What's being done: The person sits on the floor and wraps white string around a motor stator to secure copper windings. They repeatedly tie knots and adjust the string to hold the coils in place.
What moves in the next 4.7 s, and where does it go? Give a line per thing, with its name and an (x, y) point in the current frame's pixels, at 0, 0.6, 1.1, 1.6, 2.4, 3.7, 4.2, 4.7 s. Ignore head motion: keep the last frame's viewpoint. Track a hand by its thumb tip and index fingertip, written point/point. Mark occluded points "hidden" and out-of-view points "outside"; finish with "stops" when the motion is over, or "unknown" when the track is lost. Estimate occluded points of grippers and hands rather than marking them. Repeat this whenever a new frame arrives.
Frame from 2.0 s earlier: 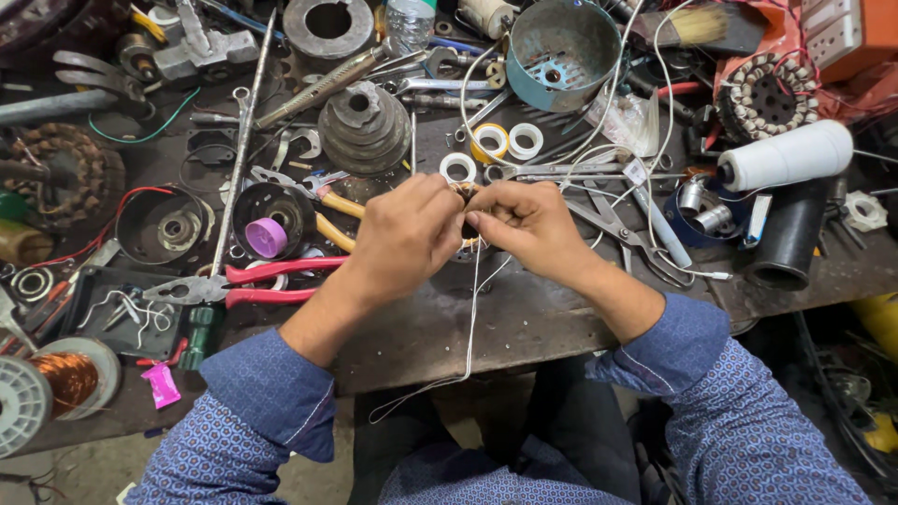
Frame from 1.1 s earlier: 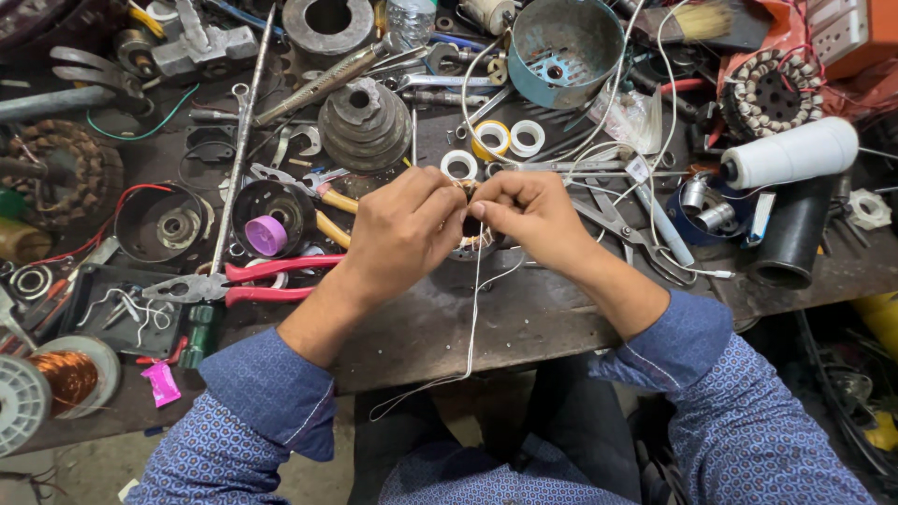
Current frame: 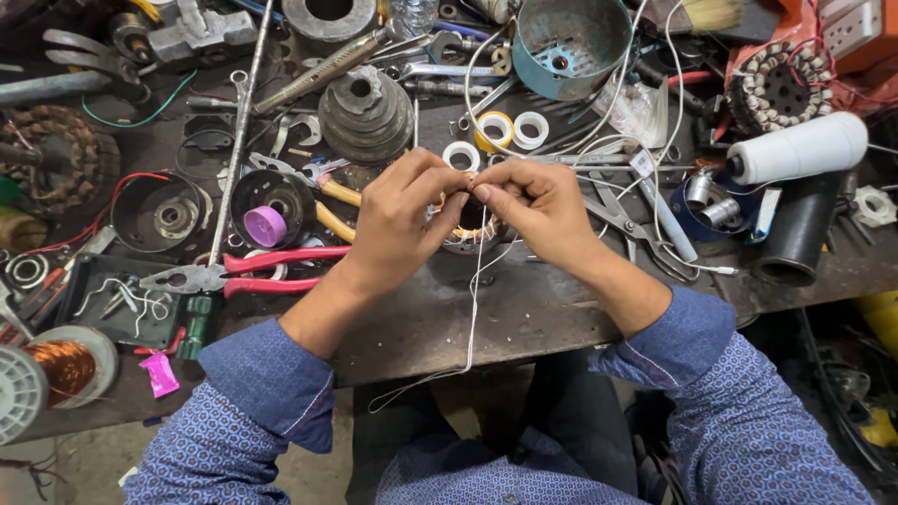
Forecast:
motor stator with copper windings: (470, 222) (471, 224) (468, 228) (466, 229) (451, 227) (456, 223) (453, 223) (452, 248)
white string: (474, 295) (476, 296) (475, 297) (475, 300) (463, 301) (464, 301) (461, 311) (465, 328)
left hand: (463, 195)/(463, 182) (462, 199)/(458, 189) (461, 206)/(453, 199) (458, 208)/(457, 192) (445, 197)/(448, 208) (441, 199)/(440, 197) (437, 190)/(408, 179) (438, 266)/(429, 210)
right hand: (482, 192)/(476, 186) (484, 195)/(478, 198) (480, 207)/(480, 197) (480, 203)/(477, 207) (464, 215)/(462, 207) (480, 192)/(486, 186) (513, 150)/(525, 153) (497, 158)/(507, 155)

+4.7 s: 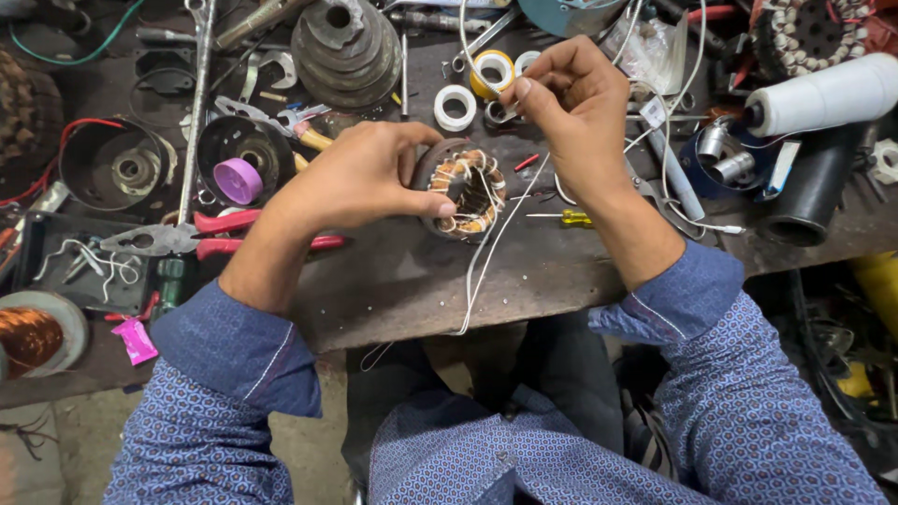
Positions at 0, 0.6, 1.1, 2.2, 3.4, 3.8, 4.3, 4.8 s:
left hand: (446, 212)/(435, 144) (430, 241)/(438, 161) (430, 241)/(435, 161) (429, 209)/(447, 144) (445, 202)/(443, 140) (446, 196)/(436, 145) (439, 184)/(416, 155) (433, 187)/(420, 152)
right hand: (521, 80)/(533, 76) (485, 152)/(494, 145) (476, 161)/(480, 152) (473, 156)/(476, 142) (471, 142)/(474, 141) (477, 123)/(474, 126) (487, 136)/(488, 121) (466, 187)/(456, 175)

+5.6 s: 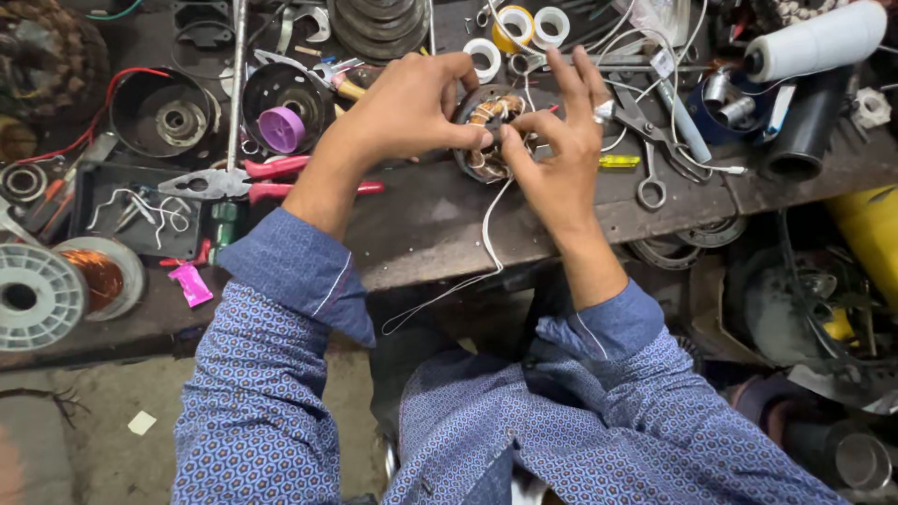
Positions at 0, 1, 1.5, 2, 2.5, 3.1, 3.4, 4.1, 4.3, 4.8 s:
motor stator with copper windings: (490, 133) (496, 126) (485, 126) (486, 123) (499, 145) (489, 148) (489, 151) (487, 155) (487, 157) (491, 173)
white string: (487, 229) (512, 203) (513, 216) (594, 249) (565, 278) (484, 263) (577, 268) (546, 274) (554, 282) (557, 278)
left hand: (483, 141)/(465, 95) (480, 129)/(459, 90) (469, 127)/(447, 95) (466, 125)/(445, 94) (478, 152)/(465, 107) (474, 152)/(453, 123) (472, 155)/(451, 129) (470, 152)/(449, 131) (468, 159)/(457, 119) (478, 171)/(465, 141)
right hand: (506, 133)/(516, 132) (507, 223)/(505, 223) (555, 374)/(558, 383) (781, 441)/(792, 453) (667, 306)/(678, 298) (491, 389)/(504, 365) (640, 388)/(632, 373) (597, 435)/(624, 450) (710, 432)/(702, 462) (698, 389)/(693, 427)

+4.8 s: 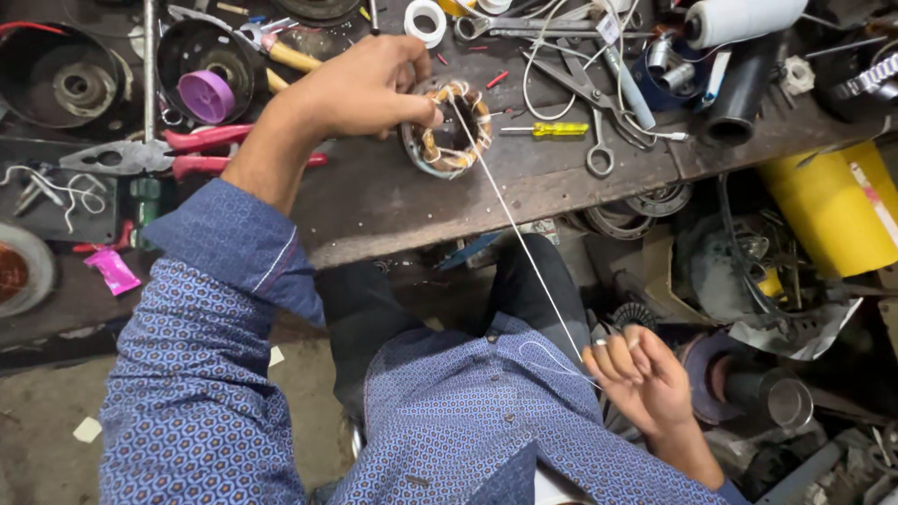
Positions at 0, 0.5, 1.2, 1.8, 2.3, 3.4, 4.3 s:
motor stator with copper windings: (448, 128) (423, 147) (414, 143) stops
white string: (518, 236) (499, 258) (480, 156) (457, 103) (436, 97) (440, 68) (458, 107)
left hand: (433, 122)/(419, 94) (438, 106)/(388, 104) (439, 55)/(444, 49) outside/(373, 21) outside/(354, 7) (397, 21)/(395, 23) (413, 47)/(420, 44)
right hand: (649, 330)/(647, 365) (652, 420)/(640, 449) outside outside outside outside (415, 9)/(414, 3)

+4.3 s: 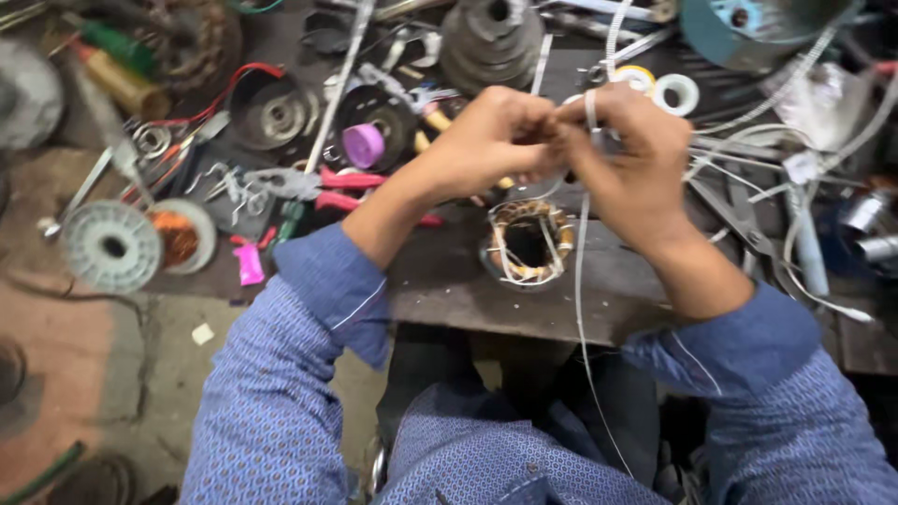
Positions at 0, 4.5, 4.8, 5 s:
white string: (581, 238) hidden (499, 152) (536, 153)

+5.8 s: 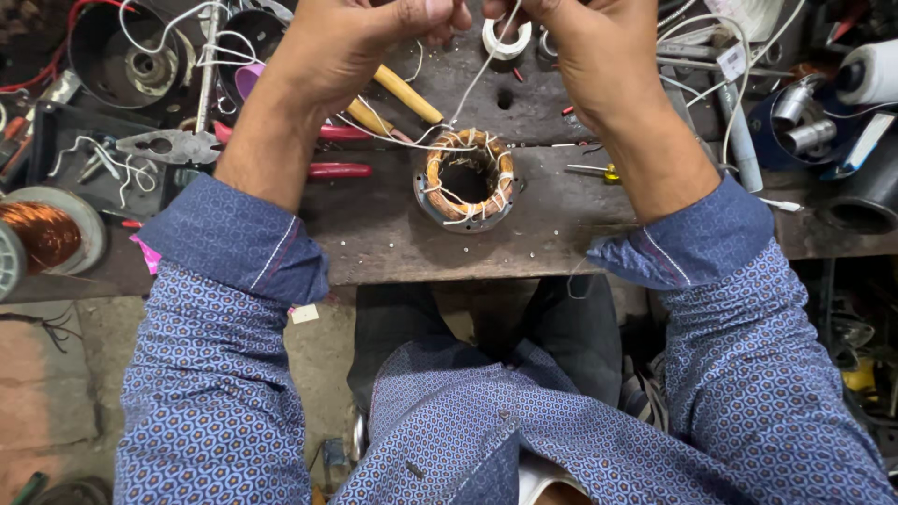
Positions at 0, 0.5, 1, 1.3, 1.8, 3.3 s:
white string: (477, 77) (467, 73) (482, 83) (494, 88) (478, 75) (462, 77)
left hand: (439, 6)/(450, 11) (459, 62)/(466, 58) (465, 27)/(455, 35) (478, 59)/(461, 65) (449, 21)/(459, 37) (454, 89)/(463, 87)

